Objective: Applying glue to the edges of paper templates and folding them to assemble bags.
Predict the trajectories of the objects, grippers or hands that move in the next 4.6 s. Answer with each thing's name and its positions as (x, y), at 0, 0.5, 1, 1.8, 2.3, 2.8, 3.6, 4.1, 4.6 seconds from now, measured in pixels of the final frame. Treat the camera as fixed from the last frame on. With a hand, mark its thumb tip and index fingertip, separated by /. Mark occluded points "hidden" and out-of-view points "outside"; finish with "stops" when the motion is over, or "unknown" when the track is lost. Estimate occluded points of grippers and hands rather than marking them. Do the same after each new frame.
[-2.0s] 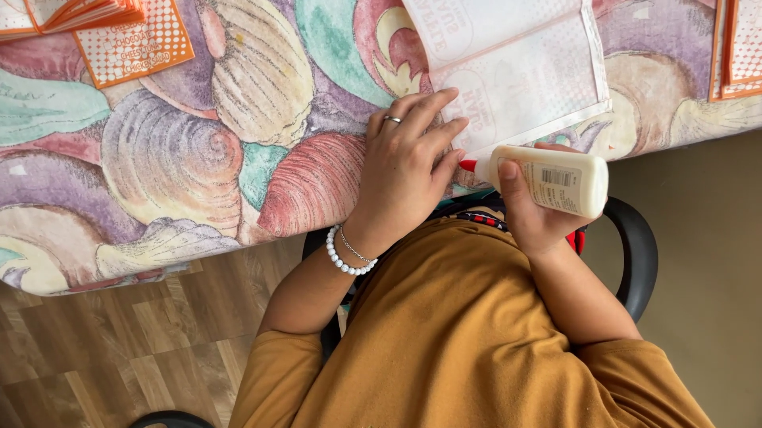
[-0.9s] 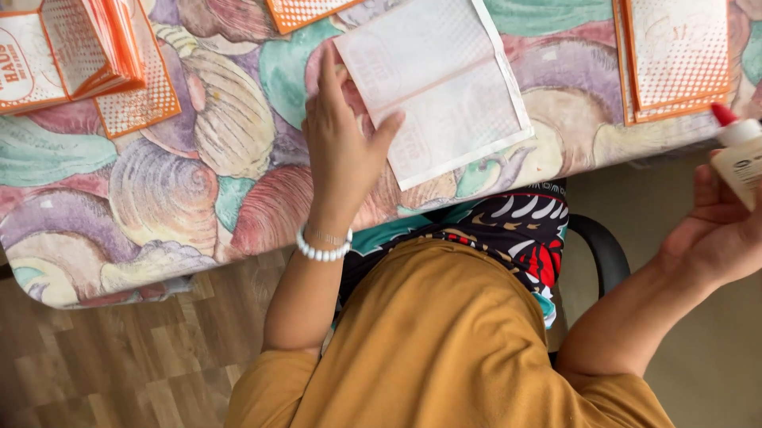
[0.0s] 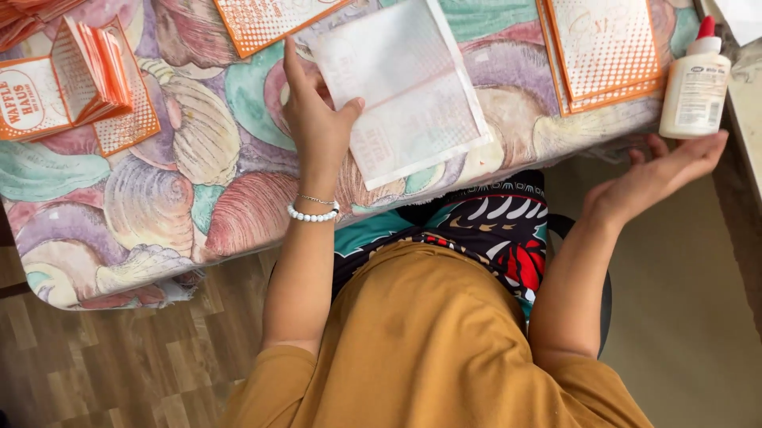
orange and white paper bag template: (399, 93) (459, 151) (480, 214) (464, 238) (428, 217) (422, 212) (424, 189) (422, 189) (420, 164)
left hand: (361, 103)/(283, 40) (446, 261)/(449, 171) (459, 231)/(432, 160) (426, 210)/(430, 208) (412, 209)/(411, 208) (376, 198)/(375, 190) (344, 175)/(346, 165) (333, 175)/(335, 167) (322, 144)/(324, 133)
right hand: (716, 147)/(718, 131) (564, 196)/(595, 167) (495, 217)/(579, 155) (522, 215)/(594, 165) (437, 203)/(453, 203) (456, 202)/(495, 128) (495, 156)/(539, 109) (498, 156)/(545, 108) (480, 110)/(504, 71)

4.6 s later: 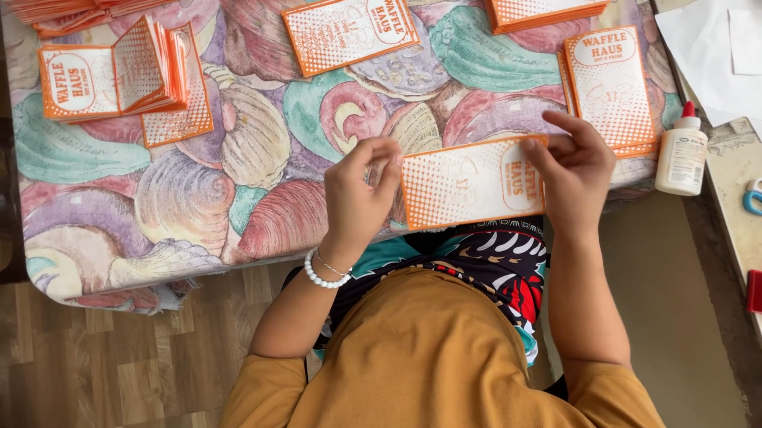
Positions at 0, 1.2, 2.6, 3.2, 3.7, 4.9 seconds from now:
orange and white paper bag template: (474, 182) (462, 162) (608, 127) (615, 71) (722, 7) outside
small stack of orange and white paper bags: (610, 93) (610, 93) (610, 93) (613, 95) (711, 27) outside
left hand: (397, 152)/(398, 144) (428, 195)/(426, 148) (507, 182)/(506, 155) (612, 65)/(562, 53) (631, 14)/outside (535, 37)/outside
right hand: (525, 143)/(549, 114) (520, 140)/(515, 108) (611, 165)/(687, 119) (640, 80)/(683, 39) (698, 54)/outside outside

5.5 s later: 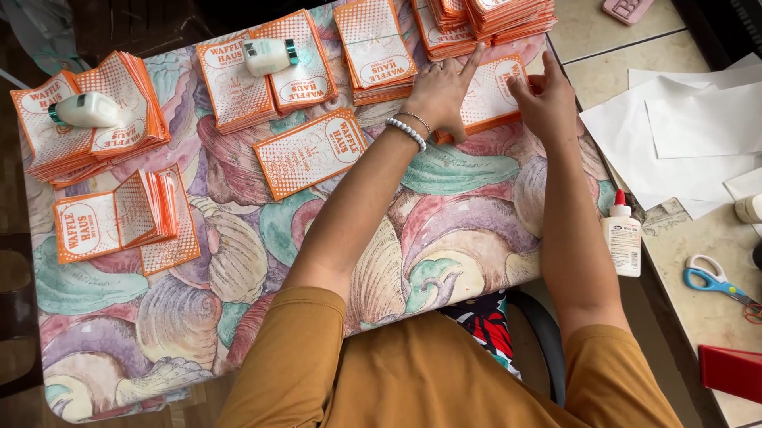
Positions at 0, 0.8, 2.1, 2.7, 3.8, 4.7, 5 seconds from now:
orange and white paper bag template: (311, 153) (319, 154) (347, 220) (370, 236) (417, 210) (443, 213) (486, 202)
orange and white paper bag template: hidden hidden (284, 234) (262, 279) (257, 270) stops
orange and white paper bag template: hidden hidden hidden (333, 259) (320, 252) stops
orange and white paper bag template: hidden hidden (290, 229) (327, 251) (381, 226) (392, 221) (429, 211)
left hand: (462, 143)/(482, 43) (305, 178)/(278, 128) (305, 250)/(307, 262) (253, 296)/(196, 278) (324, 315)/(333, 283) (361, 309)/(364, 277) (307, 304)/(284, 260)
right hand: (510, 78)/(548, 52) (345, 153)/(361, 129) (340, 234)/(343, 221) (373, 244)/(381, 238) (434, 211)/(440, 221) (441, 217)/(448, 205) (481, 206)/(496, 202)

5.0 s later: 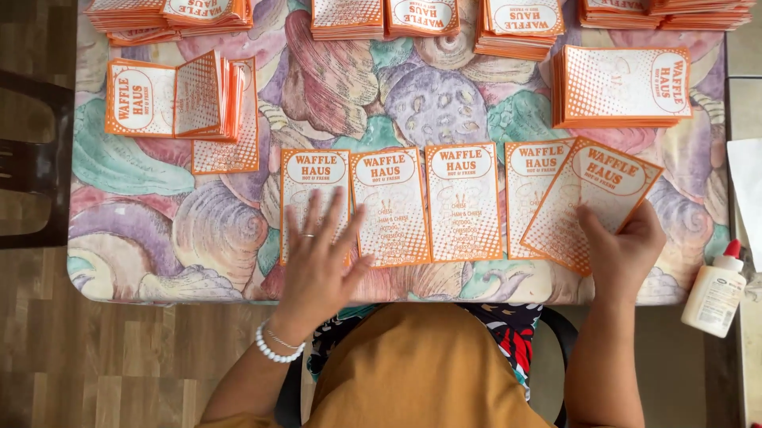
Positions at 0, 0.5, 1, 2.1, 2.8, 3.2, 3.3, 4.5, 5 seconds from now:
white glue bottle with red tip: (714, 297) (714, 297) (714, 297) (714, 297) (714, 297) (714, 297) (714, 297) outside (694, 325)
orange and white paper bag template: (591, 206) (615, 207) (627, 198) (627, 198) (610, 179) (600, 188) (603, 189) (616, 213) (616, 213)
left hand: (375, 258)/(364, 204) (383, 255)/(379, 202) (381, 245)/(377, 199) (383, 260)/(384, 210) (549, 282)/(574, 248) (522, 228)/(556, 218) (517, 230)/(546, 220) (525, 277)/(555, 261) (518, 282)/(548, 267)
right hand: (585, 209)/(606, 210) (614, 210)/(640, 199) (504, 243)/(528, 192) (518, 250)/(547, 205) (582, 243)/(597, 229) (614, 242)/(624, 214) (627, 243)/(631, 215) (761, 316)/outside (704, 328)/(747, 330)

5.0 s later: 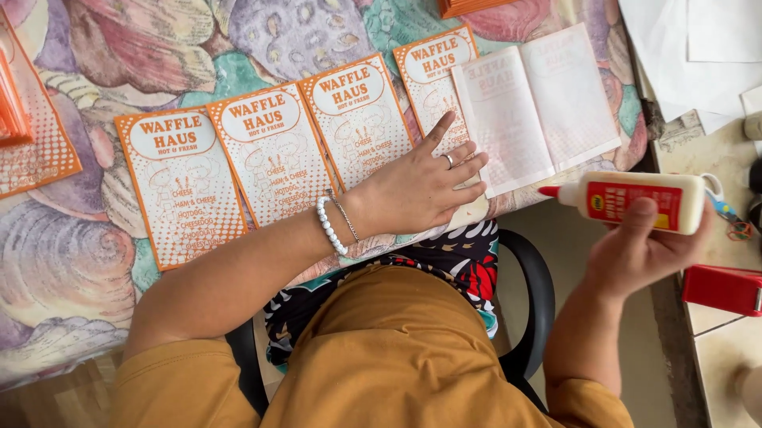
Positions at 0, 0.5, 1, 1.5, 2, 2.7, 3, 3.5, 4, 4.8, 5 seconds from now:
white glue bottle with red tip: (633, 200) (554, 195) (583, 192) (576, 192) (587, 192) (635, 186) (621, 193) (592, 200) (604, 202) (672, 209) (673, 217)
left hand: (458, 213)/(483, 186) (457, 214)/(484, 187) (455, 213)/(483, 187) (456, 213)/(484, 186) (459, 212)/(484, 187) (458, 212)/(482, 187) (458, 213)/(483, 187) (460, 214)/(484, 187) (461, 211)/(483, 187) (473, 208)/(498, 185) (481, 208)/(488, 184)
right hand: (646, 201)/(684, 189) (521, 187)/(569, 185) (565, 180)/(617, 180) (557, 179)/(602, 185) (571, 177)/(608, 188) (626, 167)/(650, 176) (612, 176)/(643, 189) (583, 184)/(604, 193) (596, 186)/(625, 195) (676, 199)/(693, 201) (680, 206)/(666, 216)

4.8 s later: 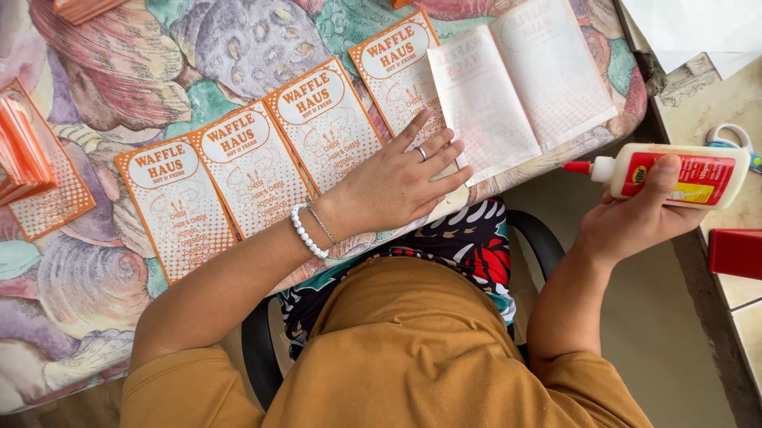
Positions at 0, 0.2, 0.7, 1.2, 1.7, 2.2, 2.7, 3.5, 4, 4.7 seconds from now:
white glue bottle with red tip: (671, 175) (671, 183) (685, 207) (662, 209) (578, 199) (547, 185) (527, 203) (531, 204) (553, 193) (560, 191)
orange and white paper bag template: (520, 88) (520, 91) (520, 94) (477, 102) (465, 102) (461, 97) (454, 102) stops
left hand: (447, 197)/(470, 171) (454, 196)/(461, 171) (451, 130)/(484, 111) (448, 166)/(467, 142) (458, 185)/(464, 153) (452, 184)/(459, 149) (454, 193)/(460, 149) (446, 212)/(463, 151) (447, 194)/(461, 150) (442, 191)/(461, 150)
right hand: (673, 163)/(698, 162) (678, 170)/(668, 183) (694, 198)/(688, 207) (670, 198)/(665, 210) (537, 187)/(575, 186) (519, 174)/(550, 171) (502, 190)/(550, 192) (508, 192)/(566, 192) (532, 181)/(598, 181) (542, 175)/(582, 176)

